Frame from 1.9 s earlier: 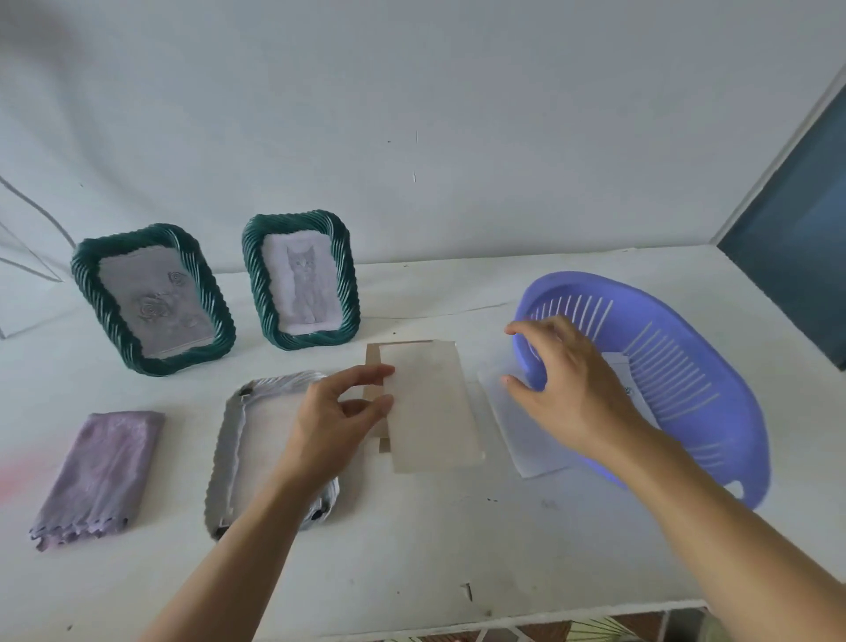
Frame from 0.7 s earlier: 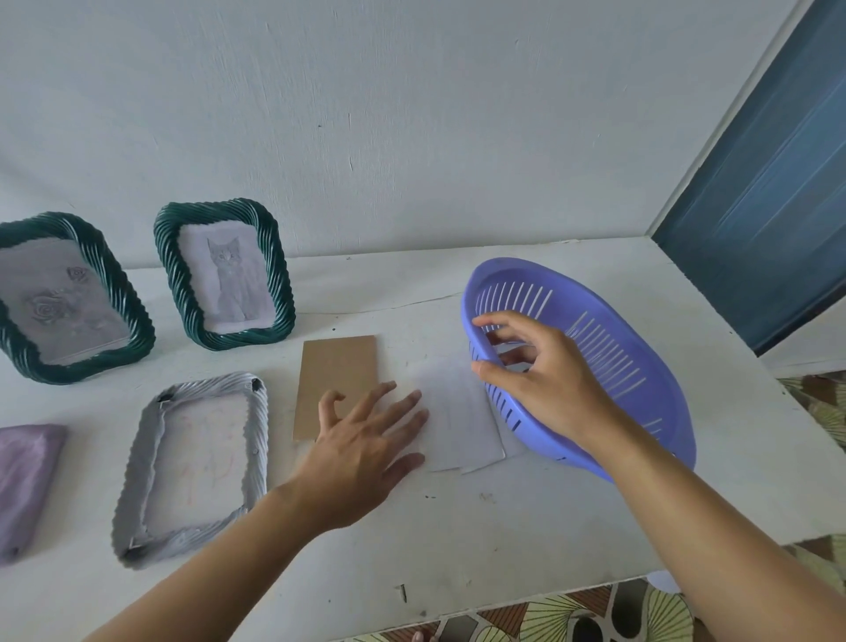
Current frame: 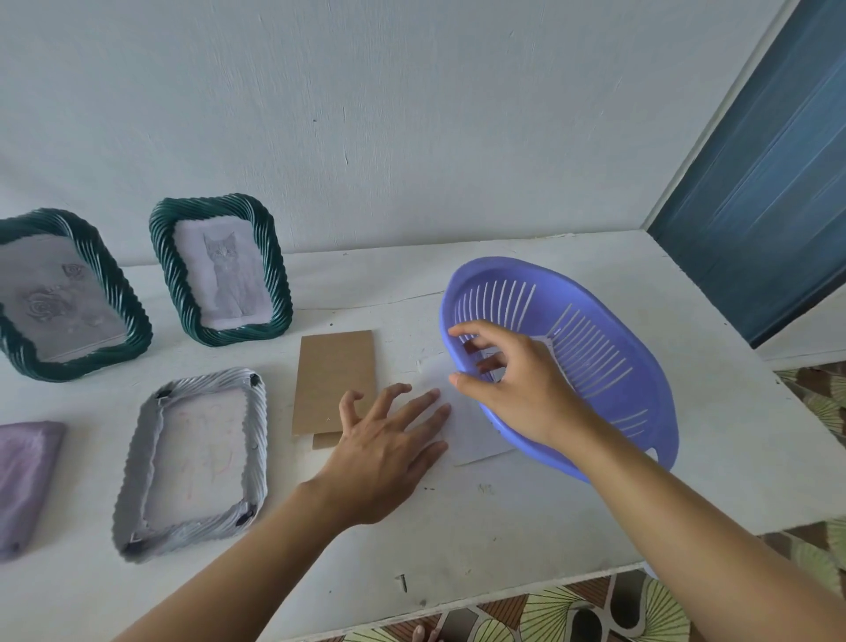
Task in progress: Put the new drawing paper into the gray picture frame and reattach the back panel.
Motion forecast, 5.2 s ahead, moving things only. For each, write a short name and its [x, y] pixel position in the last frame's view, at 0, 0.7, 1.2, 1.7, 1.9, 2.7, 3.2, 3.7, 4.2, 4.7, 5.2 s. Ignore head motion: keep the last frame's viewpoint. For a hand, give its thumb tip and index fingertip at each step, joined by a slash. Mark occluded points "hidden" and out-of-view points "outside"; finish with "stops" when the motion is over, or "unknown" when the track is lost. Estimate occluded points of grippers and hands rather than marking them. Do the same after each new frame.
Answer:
purple plastic basket: [566, 368] [549, 375] stops
rose drawing paper: [550, 357] [546, 386] [551, 376] [568, 333] [537, 313] [46, 395] outside outside outside [49, 455] [42, 458]
left hand: [437, 442]/[441, 411] [473, 338]/[477, 324] [493, 353]/[485, 337] [498, 318]/[500, 310] [465, 291]/[468, 285] [183, 373]/[177, 337] [174, 384]/[188, 348] [134, 398]/[142, 346] [145, 426]/[143, 378] [158, 463]/[162, 417] [147, 467]/[172, 433]
right hand: [455, 375]/[450, 335] [534, 357]/[517, 331] [520, 366]/[519, 344] [535, 297]/[538, 293] [518, 279]/[525, 270] [231, 365]/[250, 329] [186, 339]/[167, 354] [193, 386]/[192, 348] [214, 409]/[213, 386] [221, 448]/[221, 418] [205, 457]/[217, 425]

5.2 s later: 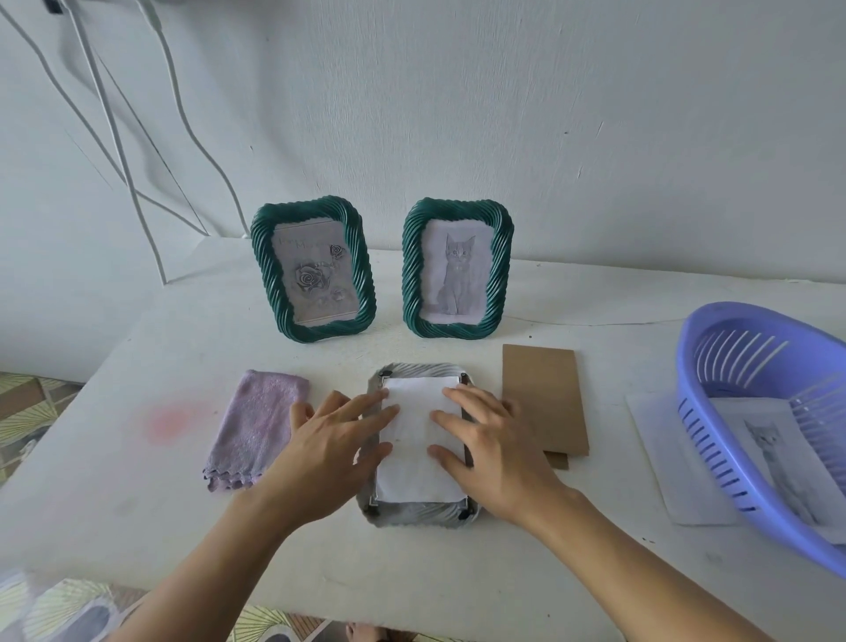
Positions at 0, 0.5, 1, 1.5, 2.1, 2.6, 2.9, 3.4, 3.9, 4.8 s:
rose drawing paper: [419, 439] [417, 441] [418, 451] [421, 457] [469, 435] [469, 435] [469, 435] [469, 435] [469, 435] hidden
brown cardboard back panel: [545, 401] [545, 401] [545, 401] [545, 401] [545, 401] [556, 399] [562, 395] [563, 384] [508, 373] [425, 446]
left hand: [388, 441]/[396, 412] [395, 446]/[396, 407] [400, 469]/[400, 411] [395, 478]/[398, 411] [428, 454]/[433, 405] [525, 429]/[524, 402] [542, 424]/[532, 395] [553, 408]/[556, 395] [461, 389]/[466, 341] [406, 459]/[399, 418]
right hand: [431, 444]/[433, 414] [428, 445]/[433, 405] [428, 455]/[432, 413] [425, 469]/[432, 408] [485, 402]/[487, 381] [562, 402]/[579, 369] [562, 410]/[579, 359] [561, 370]/[542, 351] [495, 368]/[515, 319] [440, 443]/[438, 389]

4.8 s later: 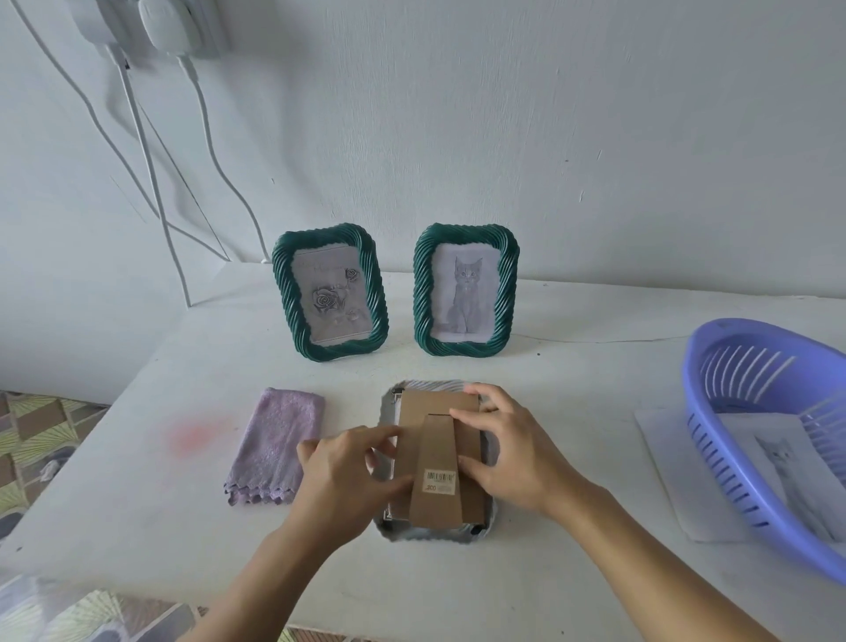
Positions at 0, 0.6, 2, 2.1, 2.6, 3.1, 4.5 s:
left hand: [419, 473]/[412, 434] [415, 467]/[404, 437] [409, 462]/[408, 445] [409, 463]/[408, 447] [436, 423]/[439, 398] [439, 422]/[442, 396] [445, 438]/[436, 395]
right hand: [452, 458]/[449, 406] [451, 458]/[444, 407] [454, 464]/[458, 422] [454, 465]/[457, 423] [451, 461]/[454, 406] [491, 406]/[475, 379] [469, 403]/[472, 392]

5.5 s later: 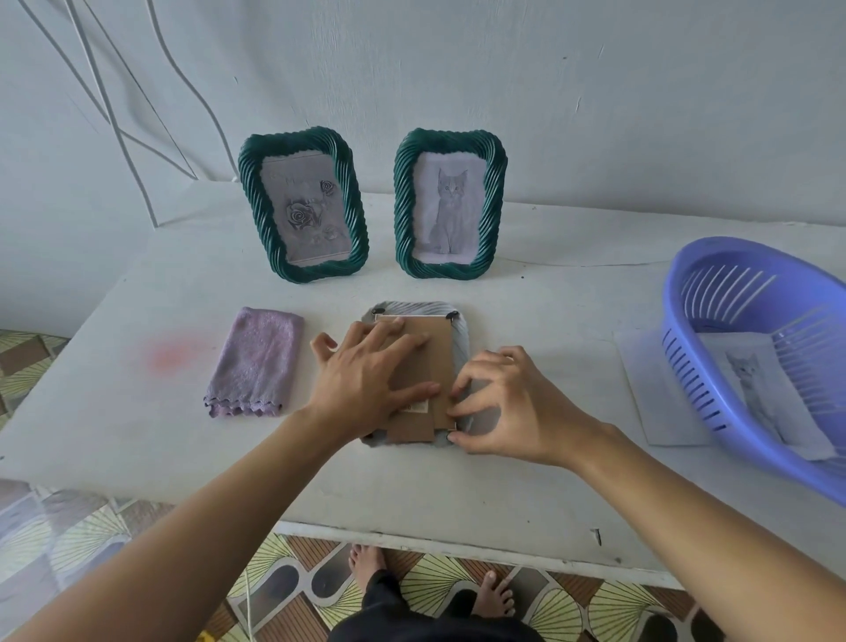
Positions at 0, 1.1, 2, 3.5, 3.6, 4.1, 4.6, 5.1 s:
left hand: [439, 381]/[422, 334] [411, 339]/[423, 336] [373, 432]/[377, 411] [387, 322]/[383, 301] [389, 322]/[384, 305] [389, 323]/[383, 316] [388, 325]/[379, 310] [377, 338]/[362, 308]
right hand: [448, 436]/[450, 423] [403, 396]/[416, 375] [389, 395]/[415, 380] [396, 357]/[401, 333] [396, 352]/[401, 336] [377, 356]/[396, 336] [381, 363]/[407, 355] [381, 360]/[406, 354]

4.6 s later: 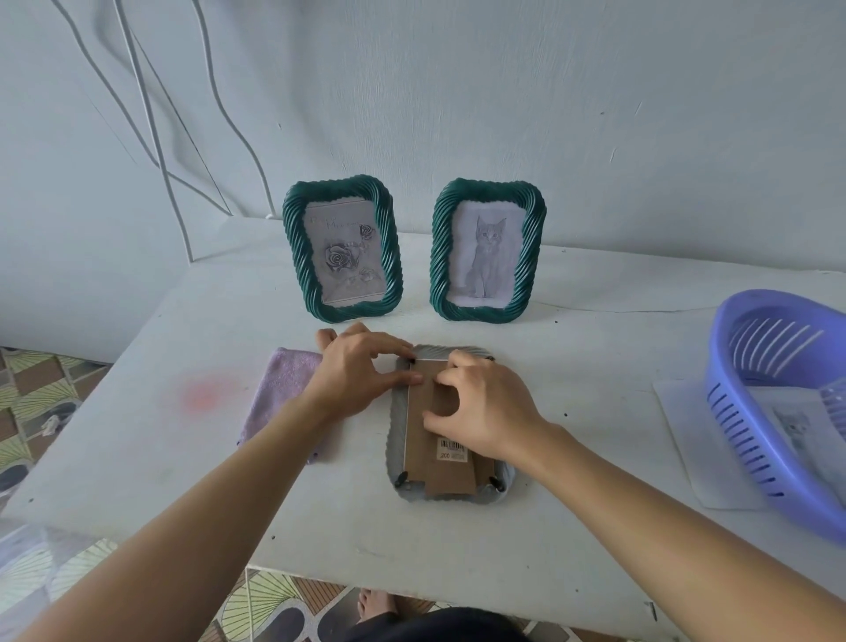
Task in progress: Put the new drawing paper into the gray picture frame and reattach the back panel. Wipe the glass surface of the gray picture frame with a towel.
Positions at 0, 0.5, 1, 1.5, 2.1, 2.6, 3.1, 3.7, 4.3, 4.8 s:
rose drawing paper: hidden hidden hidden hidden [519, 374] [521, 374] [482, 383] [481, 403] [465, 398] [465, 398]
gray picture frame: [449, 424] [448, 423] [461, 405] [521, 393] [517, 377] [511, 378] [474, 387] [475, 408] stops
brown cardboard back panel: [449, 426] [447, 426] [466, 408] [537, 435] hidden hidden hidden hidden hidden hidden
left hand: [426, 371]/[414, 354] [413, 384]/[397, 351] [401, 379]/[411, 334] [454, 367]/[457, 342] [457, 385]/[439, 345] [447, 372]/[447, 332] [424, 381]/[418, 336] [435, 392]/[429, 369] [269, 382]/[266, 364] [272, 379]/[271, 359]
right hand: [419, 412]/[444, 402] [420, 408]/[443, 401] [434, 354]/[448, 312] [497, 332]/[499, 328] [558, 325]/[549, 317] [562, 337]/[549, 332] [515, 361]/[512, 359] [515, 383]/[523, 369] [369, 371]/[368, 357] [302, 386]/[321, 365]

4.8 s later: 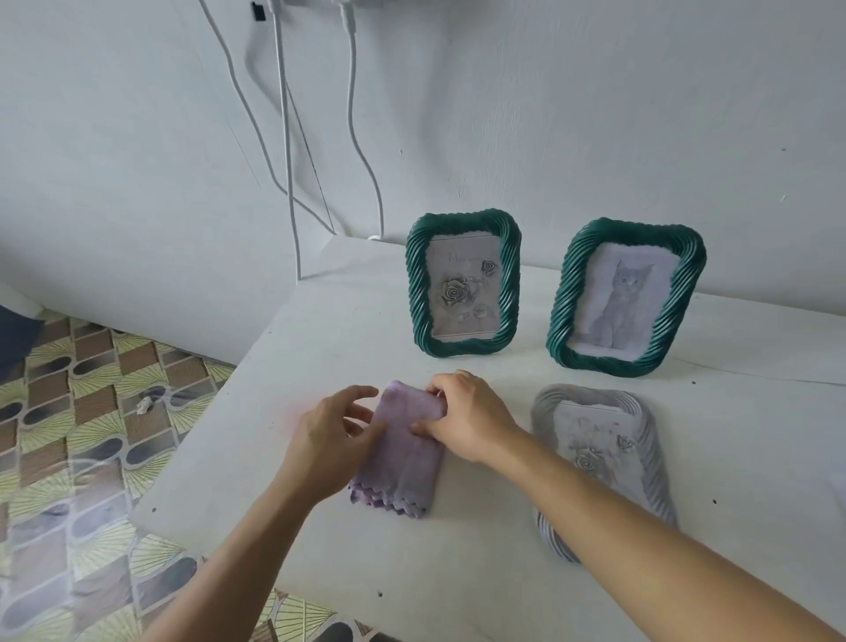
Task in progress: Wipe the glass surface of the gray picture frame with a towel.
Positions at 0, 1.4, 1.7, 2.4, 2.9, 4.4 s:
folded lilac towel: [400, 449] [619, 443] [618, 446] [613, 467] [639, 494] [648, 477]
left hand: [383, 417]/[382, 394] [572, 518]/[564, 433] [587, 559]/[557, 434] stops
right hand: [409, 426]/[429, 405] [605, 473]/[593, 431] [599, 477]/[581, 443] [602, 496]/[573, 475] [647, 525]/[618, 501] [663, 492]/[648, 486]

